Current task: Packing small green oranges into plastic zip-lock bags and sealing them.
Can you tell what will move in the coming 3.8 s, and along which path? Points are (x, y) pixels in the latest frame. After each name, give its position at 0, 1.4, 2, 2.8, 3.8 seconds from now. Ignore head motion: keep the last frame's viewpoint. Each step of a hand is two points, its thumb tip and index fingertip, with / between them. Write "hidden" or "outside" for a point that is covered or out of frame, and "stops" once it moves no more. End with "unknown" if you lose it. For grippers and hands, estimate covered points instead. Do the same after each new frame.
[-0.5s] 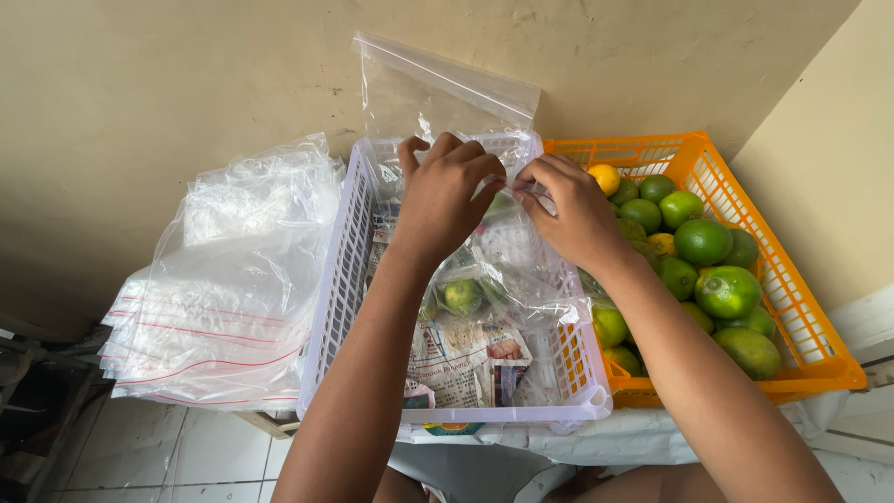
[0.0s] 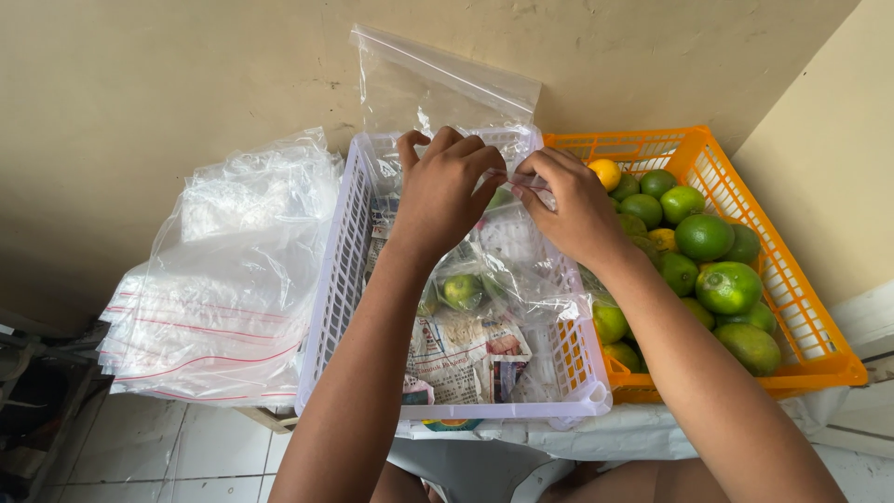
left hand: (498, 181)/(496, 174) (497, 175)/(496, 172) (501, 183)/(499, 179) (494, 181)/(493, 175) (464, 153)/(462, 151)

